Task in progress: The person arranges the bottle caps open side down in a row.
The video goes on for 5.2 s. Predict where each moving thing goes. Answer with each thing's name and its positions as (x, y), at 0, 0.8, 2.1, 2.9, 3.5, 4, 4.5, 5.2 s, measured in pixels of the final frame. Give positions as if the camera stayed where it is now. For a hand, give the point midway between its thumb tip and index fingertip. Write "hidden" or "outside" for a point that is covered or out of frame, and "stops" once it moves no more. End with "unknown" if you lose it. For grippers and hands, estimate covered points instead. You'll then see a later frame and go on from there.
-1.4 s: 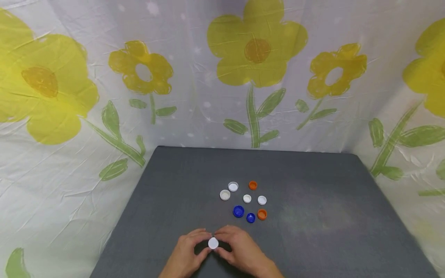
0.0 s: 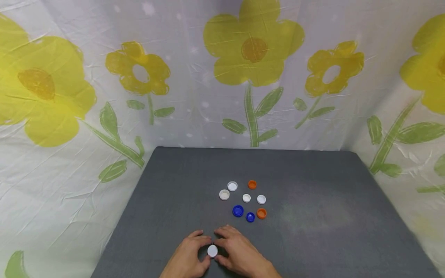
left hand: (208, 249) (211, 221) (228, 214) (229, 213) (231, 213) (231, 206) (231, 206) (232, 209)
right hand: (210, 250) (230, 221) (240, 215) (240, 216) (239, 214) (237, 207) stops

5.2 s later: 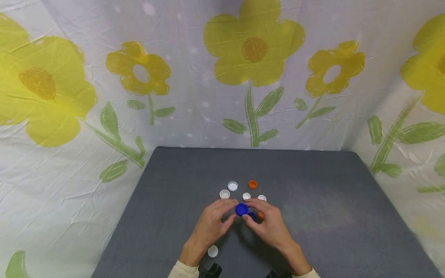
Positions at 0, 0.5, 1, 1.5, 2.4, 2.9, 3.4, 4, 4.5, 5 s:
large blue bottle cap: (241, 209) (241, 210) (238, 209) (240, 210) (235, 229) (232, 244) (230, 248) stops
left hand: (233, 209) (234, 211) (231, 211) (233, 209) (229, 230) (225, 245) (224, 249) (223, 251) (224, 244) (231, 223)
right hand: (239, 209) (240, 207) (236, 209) (237, 211) (232, 230) (228, 244) (227, 247) (228, 251) (235, 239) (248, 219)

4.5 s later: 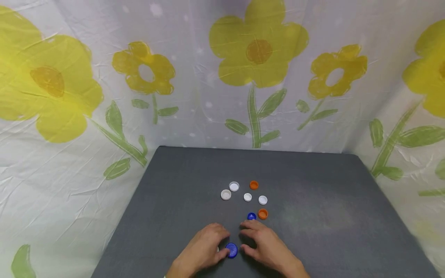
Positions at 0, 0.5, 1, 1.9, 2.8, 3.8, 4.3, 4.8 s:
small blue bottle cap: (252, 217) (252, 217) (252, 217) (252, 217) (253, 218) (252, 219) (252, 221) (254, 226)
left hand: (225, 243) (233, 222) (239, 215) (245, 218) (246, 217) (247, 219) (248, 221) (247, 226)
right hand: (236, 239) (249, 218) (252, 213) (250, 215) (251, 216) (250, 219) (250, 221) (249, 227)

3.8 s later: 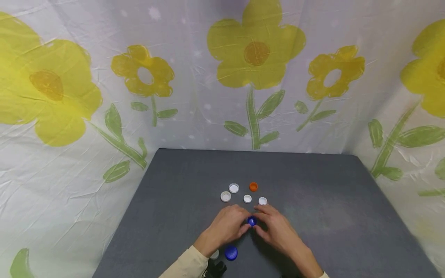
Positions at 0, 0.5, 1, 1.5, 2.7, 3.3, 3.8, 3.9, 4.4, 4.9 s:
small blue bottle cap: (252, 221) (251, 222) (254, 228) (250, 226) (251, 237) (250, 249) (250, 252) stops
left hand: (247, 221) (247, 222) (247, 227) (245, 228) (246, 237) (244, 249) (245, 252) (245, 252) (241, 236) (248, 221)
right hand: (249, 220) (249, 222) (249, 228) (249, 226) (248, 237) (245, 247) (245, 251) (245, 251) (257, 235) (263, 219)

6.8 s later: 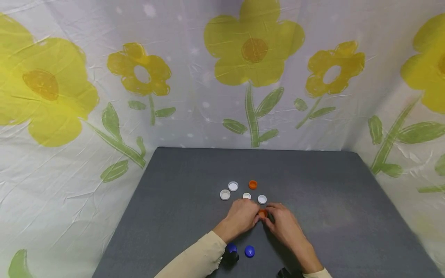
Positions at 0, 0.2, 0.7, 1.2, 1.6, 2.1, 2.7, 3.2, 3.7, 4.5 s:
orange bottle cap: (262, 214) (262, 214) (261, 218) (258, 219) (259, 219) (257, 216) (257, 219) (263, 227) (269, 242) (270, 251)
left hand: (252, 214) (253, 215) (250, 218) (249, 219) (252, 219) (250, 217) (250, 219) (257, 226) (261, 242) (263, 251)
right hand: (261, 215) (261, 215) (258, 217) (256, 218) (255, 219) (255, 217) (255, 218) (259, 228) (263, 242) (266, 253)

